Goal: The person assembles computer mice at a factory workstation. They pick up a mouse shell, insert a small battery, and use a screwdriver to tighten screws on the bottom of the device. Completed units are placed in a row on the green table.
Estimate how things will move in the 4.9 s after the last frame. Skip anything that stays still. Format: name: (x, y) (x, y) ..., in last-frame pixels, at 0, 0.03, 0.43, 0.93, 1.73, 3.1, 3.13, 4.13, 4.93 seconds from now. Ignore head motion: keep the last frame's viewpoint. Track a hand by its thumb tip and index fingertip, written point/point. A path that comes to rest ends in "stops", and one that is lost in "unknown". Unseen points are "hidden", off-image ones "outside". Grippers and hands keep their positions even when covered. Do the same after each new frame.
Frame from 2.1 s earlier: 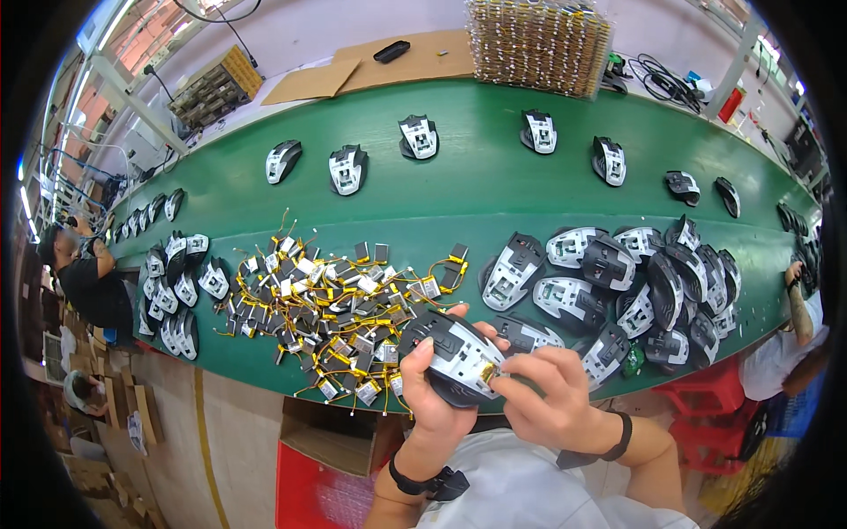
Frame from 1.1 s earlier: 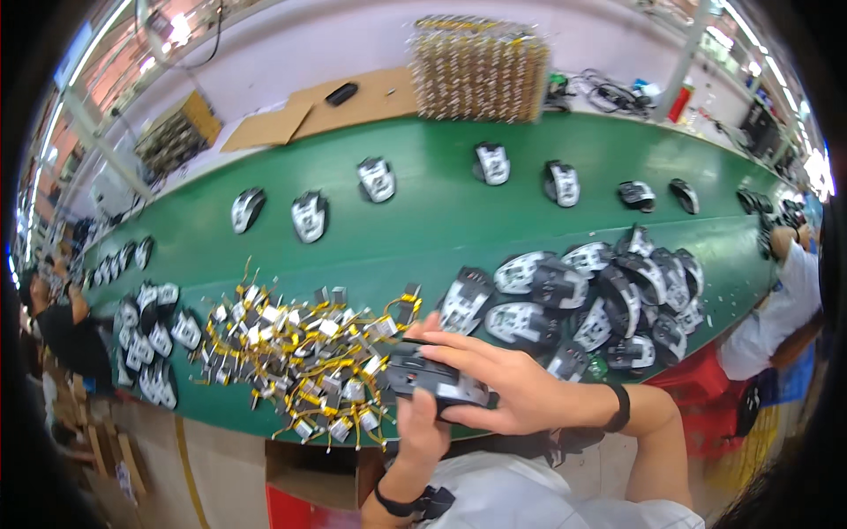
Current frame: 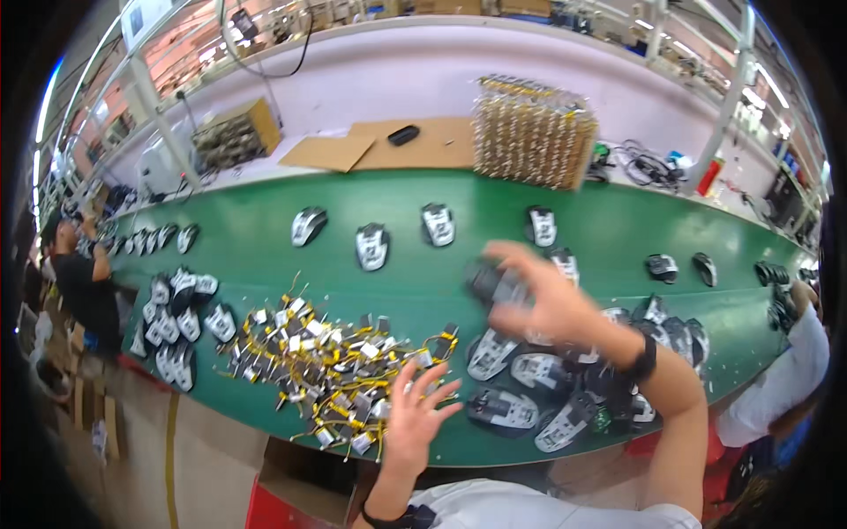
black and white mouse shell: (498, 284) (472, 334) (374, 440) (381, 406) (425, 402) (448, 418) stops
small battery with yellow tape: hidden hidden (415, 358) (426, 399) (489, 427) hidden hidden hidden (532, 441)
left hand: (430, 413)/(422, 368) (433, 414)/(425, 368) (343, 448)/(380, 402) (357, 410)/(381, 370) (396, 400)/(436, 364) (410, 398)/(438, 369) (412, 397)/(439, 369) (412, 393)/(445, 369) (404, 422)/(427, 362)
right hand: (504, 322)/(494, 260) (478, 366)/(456, 300) (428, 353)/(437, 347) (454, 396)/(452, 400) (496, 403)/(492, 403) (501, 453)/(484, 436) (501, 452)/(484, 434) (498, 448)/(502, 441) (505, 444)/(507, 431)

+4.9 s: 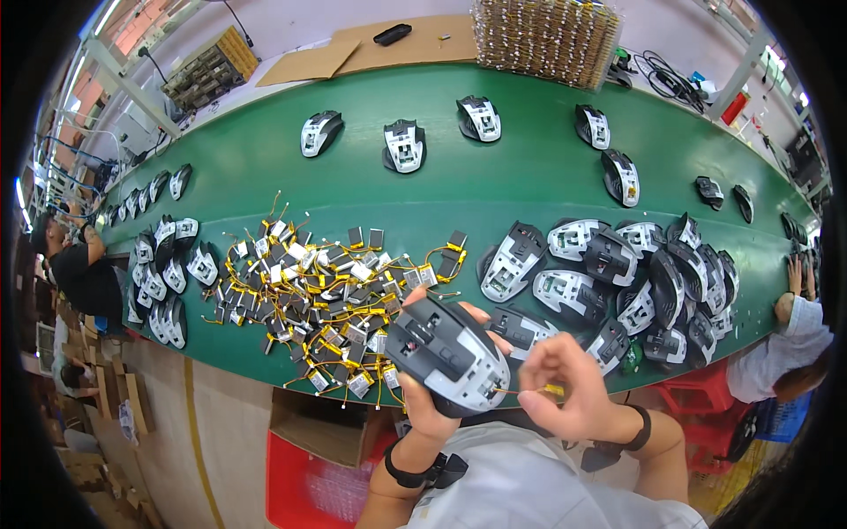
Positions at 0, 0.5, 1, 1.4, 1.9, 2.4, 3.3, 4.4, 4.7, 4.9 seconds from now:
black and white mouse shell: (447, 356) (454, 371) (462, 378) (463, 349) (454, 345) (437, 347) (438, 345) (456, 350) (448, 339) (463, 341)
small battery with yellow tape: (555, 390) (555, 374) (556, 357) (556, 344) (531, 358) (493, 381) (491, 376) (493, 387) (482, 375) (492, 380)
left hand: (392, 377)/(422, 289) (399, 402)/(421, 298) (423, 420)/(425, 307) (409, 358)/(437, 284) (392, 348)/(434, 282) (390, 374)/(408, 281) (385, 371)/(402, 279) (416, 381)/(428, 280) (390, 336)/(430, 279) (410, 332)/(455, 278)
right hand: (523, 393)/(525, 376) (495, 405)/(479, 406) (500, 407)/(483, 405) (538, 373)/(562, 317) (541, 361)/(517, 338) (500, 382)/(502, 371) (506, 377)/(501, 367) (502, 383)/(514, 376) (493, 391)/(497, 370) (505, 392)/(509, 375)

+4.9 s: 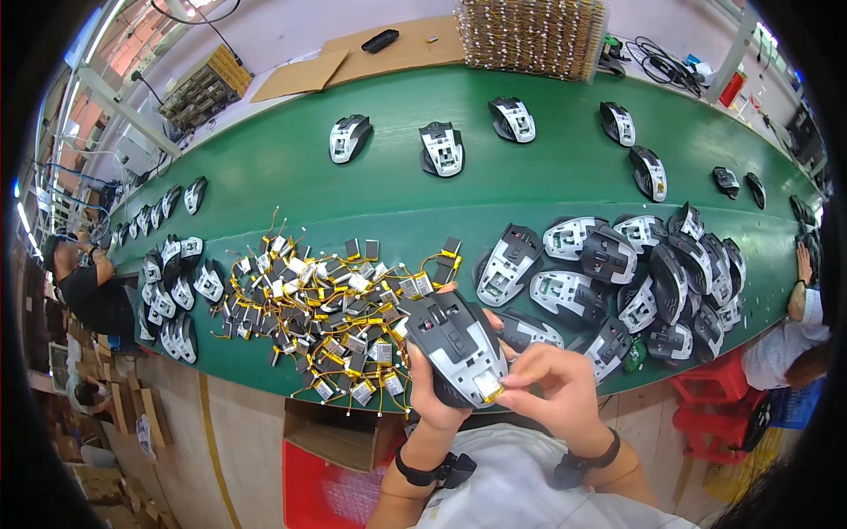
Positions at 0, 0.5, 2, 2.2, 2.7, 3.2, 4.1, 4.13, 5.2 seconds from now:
black and white mouse shell: (455, 349) (448, 345) (475, 357) (477, 354) (494, 347) (490, 344) (632, 162) stops
black and white mouse shell: (617, 124) (617, 124) (617, 124) (617, 124) (617, 124) (617, 124) (626, 131) (628, 131) (439, 462)
small battery with yellow tape: (487, 386) (480, 377) (505, 392) (507, 389) (512, 384) (511, 379) (645, 176) stops
left hand: (402, 343)/(447, 287) (391, 340)/(435, 288) (415, 363)/(456, 296) (424, 357)/(464, 292) (435, 332)/(494, 295) (427, 332)/(472, 295) (415, 358)/(414, 327) (412, 360)/(413, 328) (457, 495)/(497, 410)
right hand: (500, 398)/(504, 381) (499, 402)/(494, 380) (505, 411)/(518, 358) (503, 406)/(518, 315) (506, 405)/(510, 302) (506, 396)/(503, 303) (612, 118)/(629, 125) (617, 121)/(633, 122) (440, 322)/(427, 311)

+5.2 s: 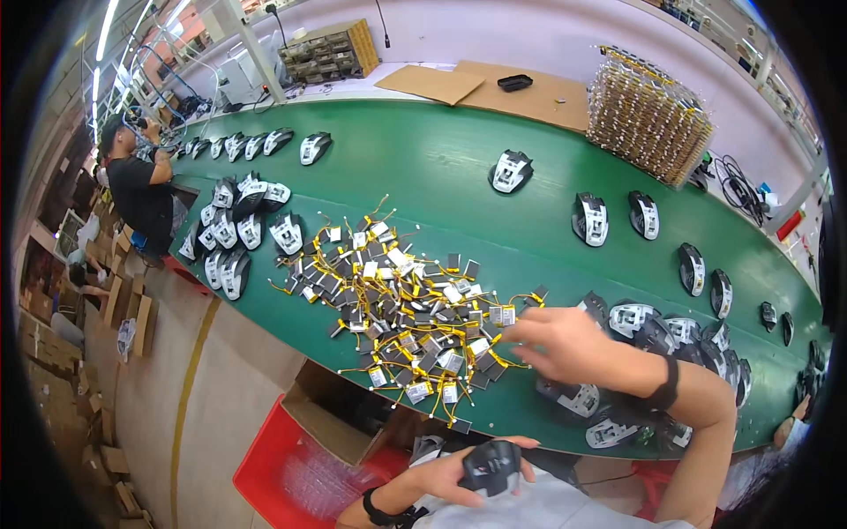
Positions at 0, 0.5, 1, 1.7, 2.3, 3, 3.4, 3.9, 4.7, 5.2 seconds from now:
black and white mouse shell: (491, 469) (474, 449) (481, 380) (529, 383) (531, 384) (555, 387) (556, 395) (570, 390) (548, 397) (569, 406)
small battery with yellow tape: hidden (453, 297) (555, 428) hidden hidden hidden hidden (547, 452) hidden hidden
left hand: (480, 508)/(532, 444) (462, 482)/(518, 406) (448, 387)/(480, 321) (474, 359)/(531, 342) (468, 354)/(530, 349) (491, 417)/(522, 339) (506, 443)/(520, 353) (497, 428)/(532, 349) (503, 432)/(534, 345) (538, 456)/(560, 353)
right hand: (520, 352)/(512, 339) (474, 308)/(461, 302) (550, 394)/(543, 390) (560, 428)/(557, 413) (552, 431)/(552, 416) (538, 431)/(526, 429) (531, 438)/(513, 439) (539, 453)/(546, 463) (540, 448)/(522, 443) (555, 460)/(542, 445)

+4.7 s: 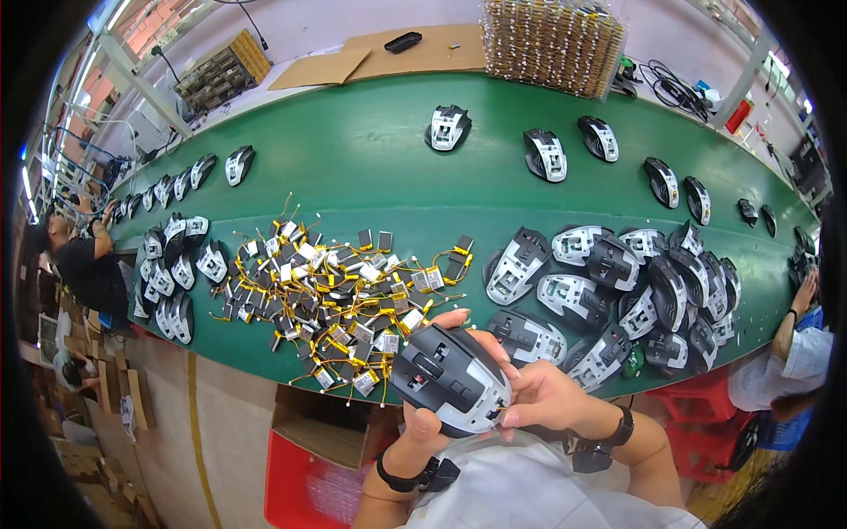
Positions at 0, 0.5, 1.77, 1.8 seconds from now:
black and white mouse shell: (450, 378) (479, 387) (398, 383) (383, 381)
left hand: (422, 423)/(458, 307) (465, 448)/(486, 310) (370, 438)/(405, 307) (321, 429)/(371, 302)
right hand: (502, 418)/(483, 415) (526, 427)/(509, 413) (626, 442)/(629, 375) (650, 435)/(662, 369)

